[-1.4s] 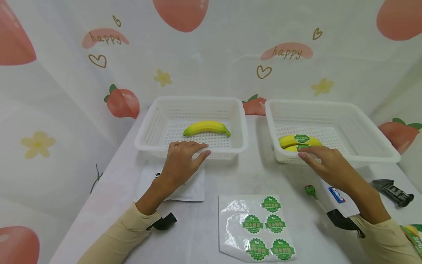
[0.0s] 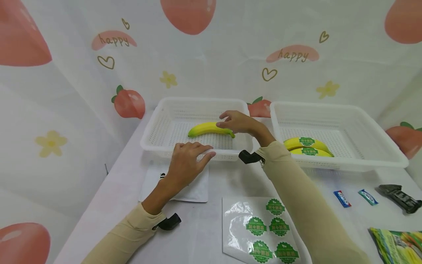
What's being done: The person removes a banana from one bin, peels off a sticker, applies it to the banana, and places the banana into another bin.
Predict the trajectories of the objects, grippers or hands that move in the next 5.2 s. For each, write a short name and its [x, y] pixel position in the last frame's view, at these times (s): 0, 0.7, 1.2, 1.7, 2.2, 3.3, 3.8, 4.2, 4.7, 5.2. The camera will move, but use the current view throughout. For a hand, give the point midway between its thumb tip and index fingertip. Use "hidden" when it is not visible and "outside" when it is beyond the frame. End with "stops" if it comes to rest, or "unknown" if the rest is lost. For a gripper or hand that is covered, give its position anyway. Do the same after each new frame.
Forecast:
yellow banana: [211, 128] [211, 129] [209, 132] [208, 134] [216, 120] [258, 173] stops
left hand: [211, 152] [211, 152] [211, 152] [211, 152] [211, 152] [212, 152] [213, 152] [225, 162] [255, 208] [252, 210]
right hand: [216, 122] [213, 124] [214, 131] [216, 136] [223, 123] [271, 177] [268, 179] stops

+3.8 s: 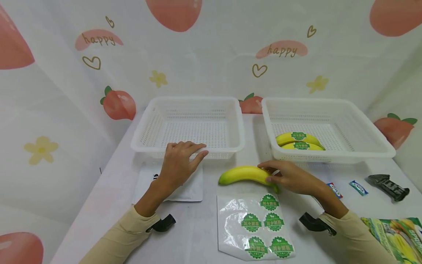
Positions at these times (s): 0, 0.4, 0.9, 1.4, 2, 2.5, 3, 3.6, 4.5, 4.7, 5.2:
white sheet of green stickers: [254, 227] [254, 227] [254, 227] [253, 224] [246, 214] [242, 207] [241, 209] [247, 226] stops
round green sticker: [269, 202] [269, 202] [269, 202] [266, 200] [264, 190] [261, 181] [258, 181] [251, 185] [251, 170] stops
left hand: [204, 151] [216, 161] [247, 205] [246, 207] [244, 194] [242, 182] [242, 185] [247, 195] [244, 172] [246, 170] [247, 171]
right hand: [261, 175] [260, 172] [260, 172] [260, 172] [259, 174] [258, 187] [262, 187] [255, 186] [258, 172] stops

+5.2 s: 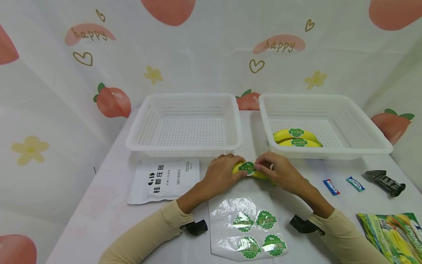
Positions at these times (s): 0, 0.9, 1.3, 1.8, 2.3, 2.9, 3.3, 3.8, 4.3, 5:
yellow banana: [246, 169] [246, 170] [247, 172] [247, 173] [248, 175] [253, 179] [250, 178] [293, 170] [311, 102] [296, 114]
round green sticker: [247, 169] [248, 170] [248, 171] [248, 173] [249, 175] [254, 178] [253, 177] [297, 169] [318, 102] [297, 112]
left hand: [245, 169] [246, 172] [246, 174] [246, 174] [244, 177] [270, 158] [276, 141] stops
right hand: [254, 169] [247, 173] [248, 175] [250, 176] [254, 179] [257, 181] [260, 179] [303, 168] [323, 105] [306, 112]

